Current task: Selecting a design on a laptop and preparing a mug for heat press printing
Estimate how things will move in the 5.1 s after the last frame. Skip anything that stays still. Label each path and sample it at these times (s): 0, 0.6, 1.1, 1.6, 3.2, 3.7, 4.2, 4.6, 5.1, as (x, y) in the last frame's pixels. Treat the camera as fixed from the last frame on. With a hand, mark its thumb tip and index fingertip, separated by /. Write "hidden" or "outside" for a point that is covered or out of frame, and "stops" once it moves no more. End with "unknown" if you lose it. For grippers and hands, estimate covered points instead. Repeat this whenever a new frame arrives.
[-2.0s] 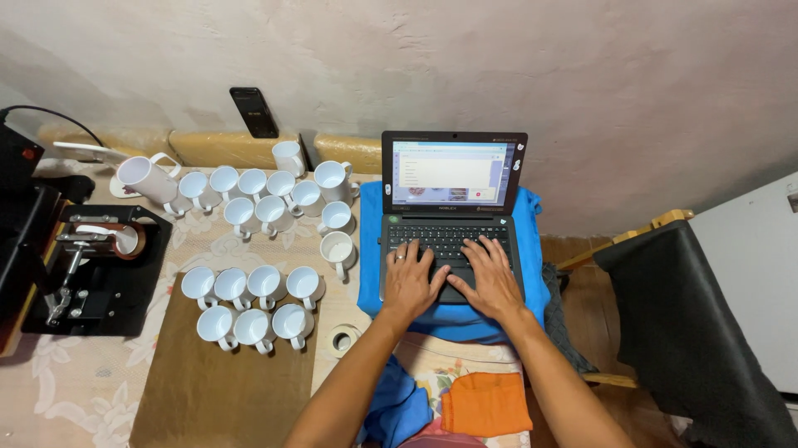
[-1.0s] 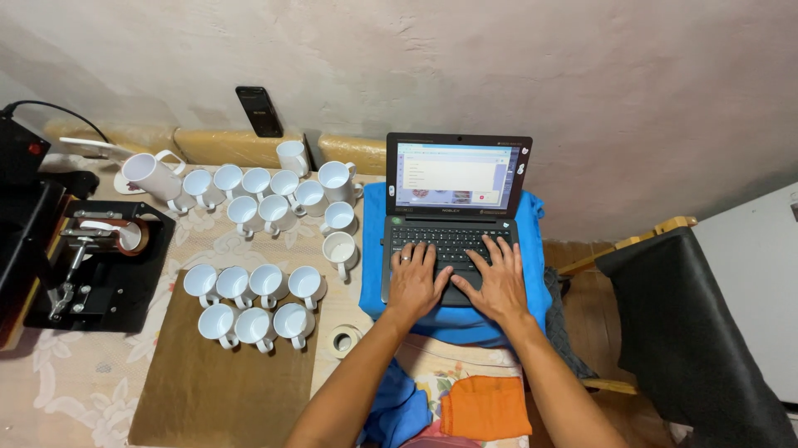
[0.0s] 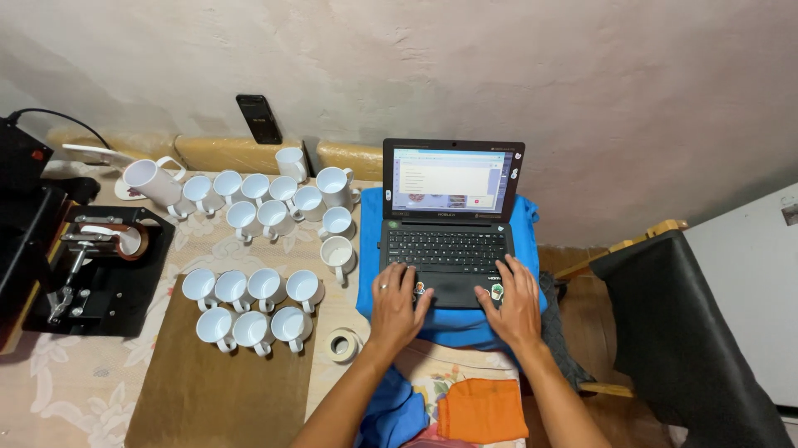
blue cloth: (394, 409) (392, 401) (396, 407) (369, 419) (370, 431) outside (229, 441) (161, 396) (165, 397)
left hand: (431, 290)/(414, 268) (385, 415)/(366, 399) (388, 412)/(383, 413) (362, 429)/(366, 427) (245, 406)/(251, 409) (267, 447)/(316, 418) (141, 407)/(156, 382) (91, 415)/(92, 370) (97, 389)/(87, 380)
right hand: (477, 289)/(497, 262) (419, 446)/(420, 436) (425, 446)/(427, 423) (381, 421)/(381, 403) unknown

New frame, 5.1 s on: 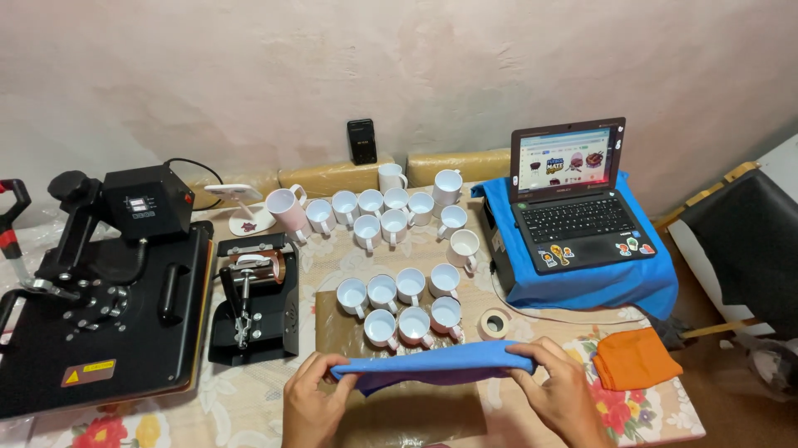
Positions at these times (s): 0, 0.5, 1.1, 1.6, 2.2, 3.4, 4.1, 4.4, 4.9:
blue cloth: (430, 365) (450, 364) (439, 374) (442, 376) (316, 367) (231, 293) (263, 269) (301, 279) (308, 329)
white mug: (256, 266) (256, 266) (256, 266) (256, 266) (256, 266) (256, 266) (254, 271) (299, 276) (301, 329)
brown wrap sheet with white paper: (279, 266) (279, 266) (279, 266) (279, 266) (279, 266) hidden hidden (290, 280) (286, 337)
mug press lever with black grip: (231, 290) (231, 290) (231, 290) (231, 290) (231, 290) (263, 372) (262, 376) (254, 369) (256, 391)
left hand: (357, 375)/(349, 367) (440, 372)/(432, 371) (418, 366)/(420, 355) (404, 359)/(408, 346) (299, 348)/(296, 339) (284, 375)/(287, 373) (282, 381)/(285, 380) (281, 370)/(285, 368) (284, 314)/(289, 316)
right hand: (511, 366)/(509, 351) (462, 359)/(466, 369) (467, 390)/(459, 363) (470, 358)/(459, 341) (343, 351)/(336, 350) (257, 281)/(261, 272) (283, 265)/(282, 261) (326, 279)/(322, 272) (336, 334)/(336, 328)

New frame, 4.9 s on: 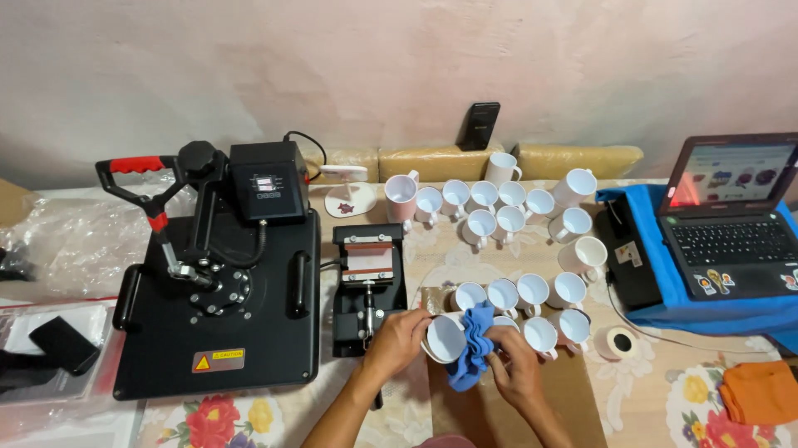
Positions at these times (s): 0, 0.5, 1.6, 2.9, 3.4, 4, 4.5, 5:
blue cloth: (473, 346) (545, 432) (574, 407) (691, 428) stops
white mug: (445, 339) (546, 400) (573, 367) (614, 372) stops
white mug: (479, 225) (479, 225) (479, 225) (479, 225) (479, 225) (465, 246) (503, 365) (510, 359)
brown wrap sheet with white paper: (429, 345) (412, 367) (515, 412) (506, 388) (447, 360) (423, 351) (496, 339) (517, 380)
left hand: (428, 321)/(429, 322) (388, 349)/(387, 357) (484, 388)/(488, 394) (485, 380)/(481, 367) (427, 362)/(425, 349) (405, 356)/(402, 349) (445, 333)/(461, 323) (477, 342)/(478, 329)
right hand: (485, 349)/(484, 341) (572, 434)/(575, 419) (579, 404)/(592, 399) (515, 372)/(503, 356) (482, 255)/(490, 252) (475, 264)/(482, 261) (530, 359)/(528, 360) (540, 369)/(548, 362)

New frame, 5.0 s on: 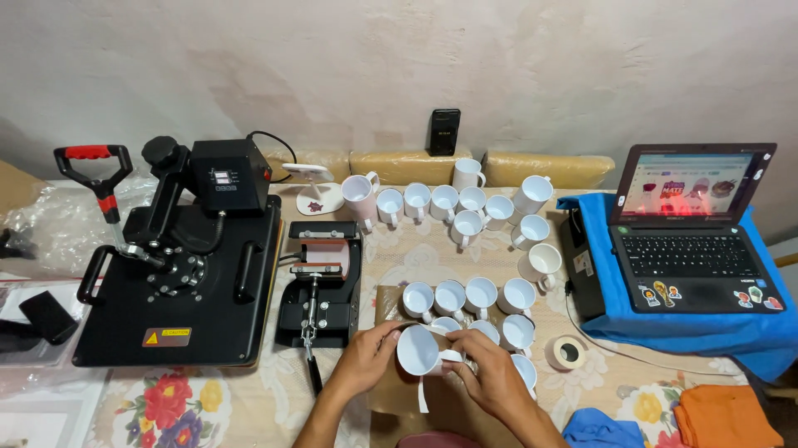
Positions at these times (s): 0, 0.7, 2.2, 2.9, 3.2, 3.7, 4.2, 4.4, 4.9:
white mug: (419, 351) (420, 347) (418, 349) (423, 354) (421, 356) (424, 358) (431, 366) (426, 373) (396, 356)
brown wrap sheet with white paper: (421, 371) (420, 361) (421, 362) (425, 368) (424, 369) (426, 372) (432, 380) (427, 387) (396, 370)
left hand: (396, 334)/(404, 323) (423, 363)/(407, 315) (430, 362)/(419, 330) (444, 373)/(425, 336) (446, 374)/(412, 329) (448, 375)/(422, 338) (456, 390)/(422, 345) (452, 397)/(414, 356) (415, 383)/(387, 338)
right hand: (446, 362)/(455, 356) (445, 349)/(456, 353) (445, 366)/(455, 349) (447, 377)/(465, 350) (448, 372)/(461, 351) (451, 377)/(466, 360) (453, 390)/(471, 372) (448, 396)/(466, 378) (415, 379)/(436, 371)

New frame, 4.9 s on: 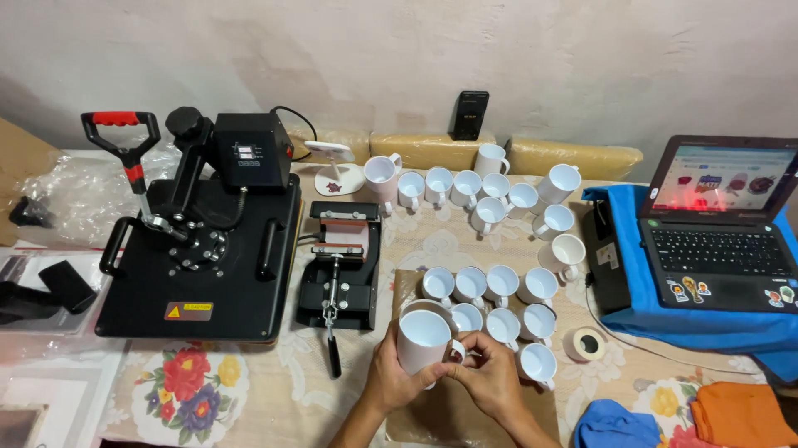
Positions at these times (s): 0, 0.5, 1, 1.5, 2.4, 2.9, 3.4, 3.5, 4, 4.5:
white mug: (424, 341) (395, 319) (390, 318) (403, 335) (427, 294) (428, 278) (407, 249) (405, 246) (398, 246) (389, 247)
brown wrap sheet with white paper: (423, 355) (391, 331) (385, 331) (399, 347) (423, 307) (426, 290) (409, 260) (408, 257) (392, 249) (384, 250)
mug press lever with black grip: (334, 356) (334, 356) (334, 356) (334, 356) (335, 341) (343, 334) (343, 335) (344, 335) (345, 341) (343, 342)
left hand: (445, 368)/(413, 322) (310, 221)/(275, 194) (296, 193)/(264, 163) (290, 203)/(269, 175) (349, 330)/(350, 339) (356, 323)/(354, 336) (357, 324)/(355, 339) (357, 325)/(355, 338) (357, 327)/(355, 340) (355, 328)/(354, 345)
right hand: (440, 365)/(462, 358) (399, 340)/(417, 337) (393, 339)/(411, 337) (406, 357)/(425, 353) (433, 317)/(452, 314) (436, 298)/(454, 296) (422, 261)/(427, 255) (418, 257)/(425, 253) (412, 253)/(413, 245) (402, 252)/(402, 244)

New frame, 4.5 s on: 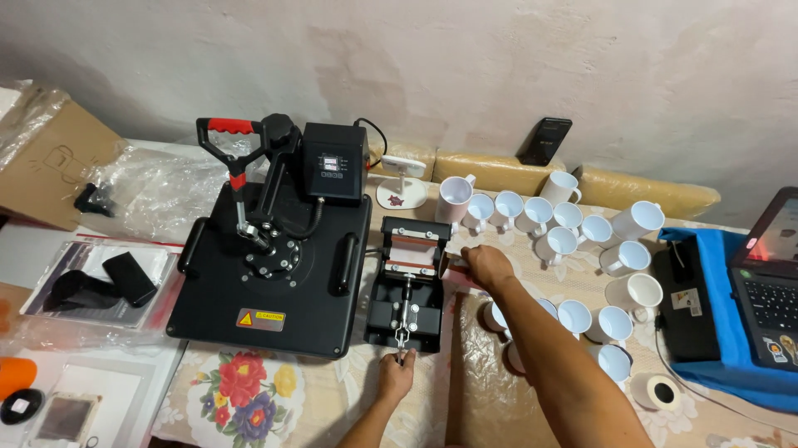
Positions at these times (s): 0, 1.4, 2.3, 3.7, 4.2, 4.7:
white mug: (456, 266) (445, 260) (427, 258) (407, 253) (416, 247) (416, 247)
brown wrap sheet with white paper: (450, 269) (440, 263) (417, 257) (404, 256) (416, 250) (416, 250)
mug press lever with black grip: (400, 358) (401, 360) (400, 360) (407, 361) (400, 365) (414, 278)
left hand: (414, 345)/(410, 363) (415, 346)/(408, 357) (415, 347)/(413, 366) (420, 349)/(417, 367) (422, 381)/(404, 347) (426, 285)/(404, 279)
right hand: (470, 272)/(471, 264) (464, 271)/(463, 263) (453, 268)/(452, 259) (415, 253)/(415, 248) (442, 260)/(446, 248) (454, 346)/(454, 338)

